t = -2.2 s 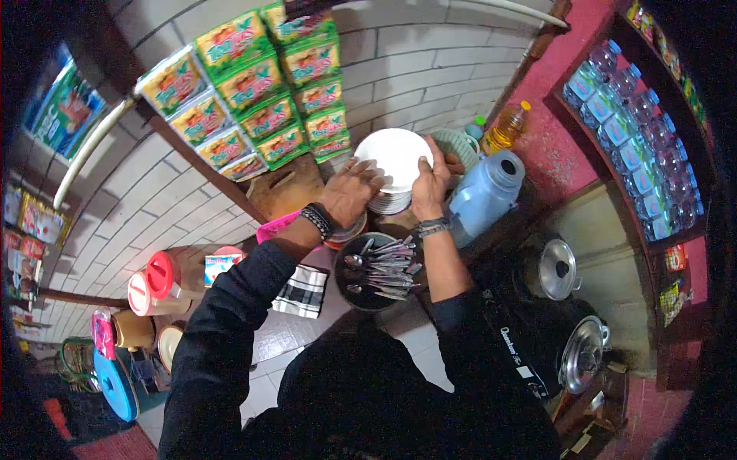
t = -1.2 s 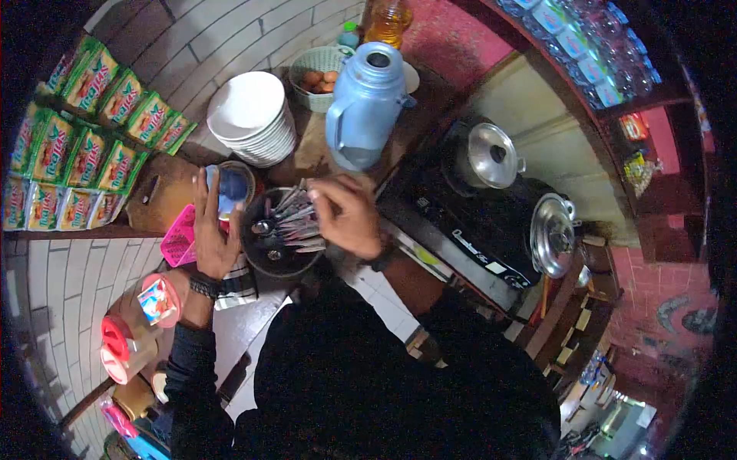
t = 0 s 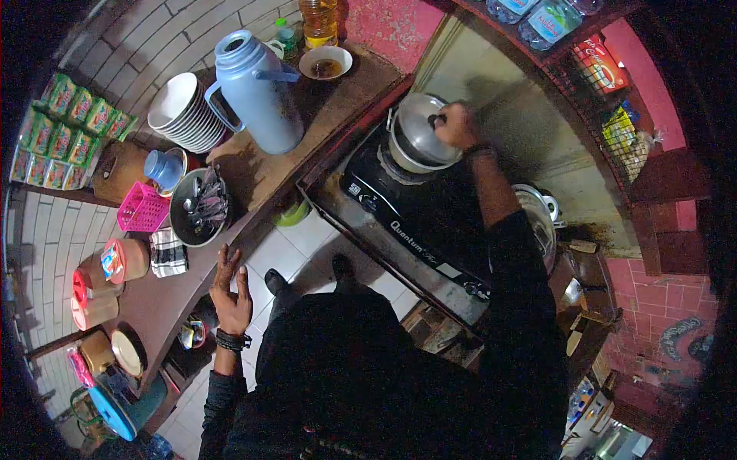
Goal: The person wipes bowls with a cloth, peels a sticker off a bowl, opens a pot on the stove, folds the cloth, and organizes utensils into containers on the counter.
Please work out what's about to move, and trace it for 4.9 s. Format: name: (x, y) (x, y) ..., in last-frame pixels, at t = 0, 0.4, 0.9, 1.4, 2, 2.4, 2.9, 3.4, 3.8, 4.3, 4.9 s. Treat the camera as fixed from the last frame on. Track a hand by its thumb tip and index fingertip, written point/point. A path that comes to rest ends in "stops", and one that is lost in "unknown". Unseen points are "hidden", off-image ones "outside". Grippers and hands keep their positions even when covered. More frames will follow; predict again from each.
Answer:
small metal pot lid with black knob: (430, 128) (467, 165) (441, 165) (428, 133) stops
black and white checked cloth: (168, 252) (168, 252) (168, 252) (168, 252) (168, 252) (149, 261) (118, 281) (58, 325) (58, 325) (112, 283) (126, 278)
left hand: (241, 269)/(238, 253) (243, 265)/(240, 251) (253, 264)/(251, 249) (245, 280)/(242, 267) (181, 303)/(180, 292) (129, 289)/(129, 284) (103, 316)/(111, 319) (79, 317)/(87, 318) (102, 332)/(105, 334) (137, 350)/(130, 344) (132, 338)/(120, 334)
right hand: (439, 123)/(439, 115) (475, 160)/(474, 150) (450, 173)/(450, 156) (433, 134)/(432, 122) (191, 263)/(183, 251) (125, 266)/(132, 250) (117, 259)/(122, 253) (93, 285)/(75, 274) (115, 290)/(102, 278) (172, 273)/(162, 261) (178, 272)/(169, 267)

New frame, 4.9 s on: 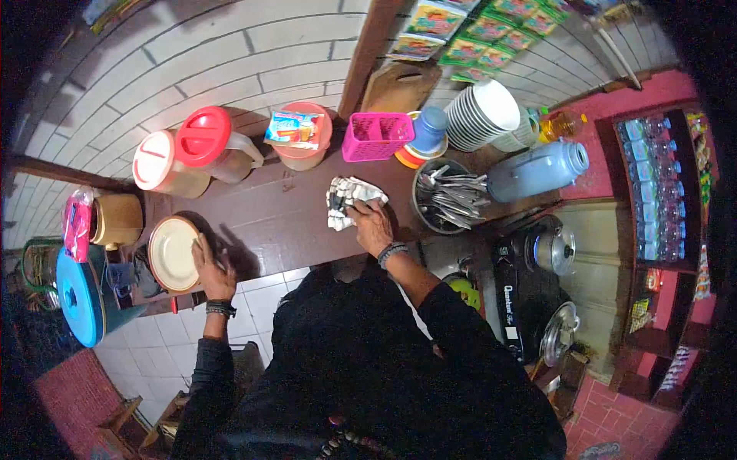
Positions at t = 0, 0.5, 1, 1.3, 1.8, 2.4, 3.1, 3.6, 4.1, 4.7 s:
black and white checked cloth: (354, 201) (408, 212) (372, 219) (364, 220) (362, 216) (361, 207) stops
metal spoon: hidden hidden (437, 175) (438, 177) (445, 172) (437, 156) (375, 95) (366, 114) (361, 117) hidden
left hand: (224, 251)/(203, 234) (361, 212)/(360, 190) (359, 243)/(354, 221) (355, 242)/(352, 223) (371, 215)/(365, 208) (436, 154)/(431, 163) (365, 92)/(364, 86) (362, 114)/(362, 107) (365, 116)/(363, 108) (360, 124)/(365, 112)
right hand: (360, 223)/(350, 211) (383, 241)/(378, 225) (440, 196)/(438, 187) (444, 186)/(446, 182) (447, 184)/(444, 188) (442, 168)/(442, 169) (386, 95)/(381, 94) (376, 117)/(371, 113) (371, 113)/(370, 112) (452, 164)/(450, 162)

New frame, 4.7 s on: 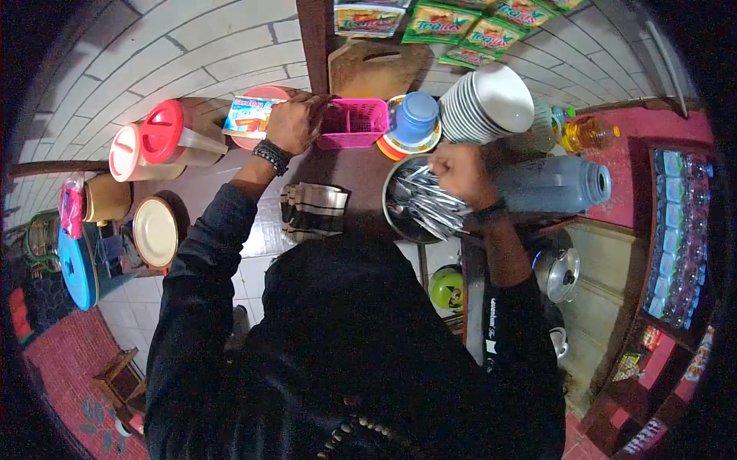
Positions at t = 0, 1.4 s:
metal utensil: (421, 172) (367, 114)
left hand: (322, 112)/(330, 97) (328, 109)/(321, 109)
right hand: (433, 166)/(432, 162) (390, 99)/(386, 92)

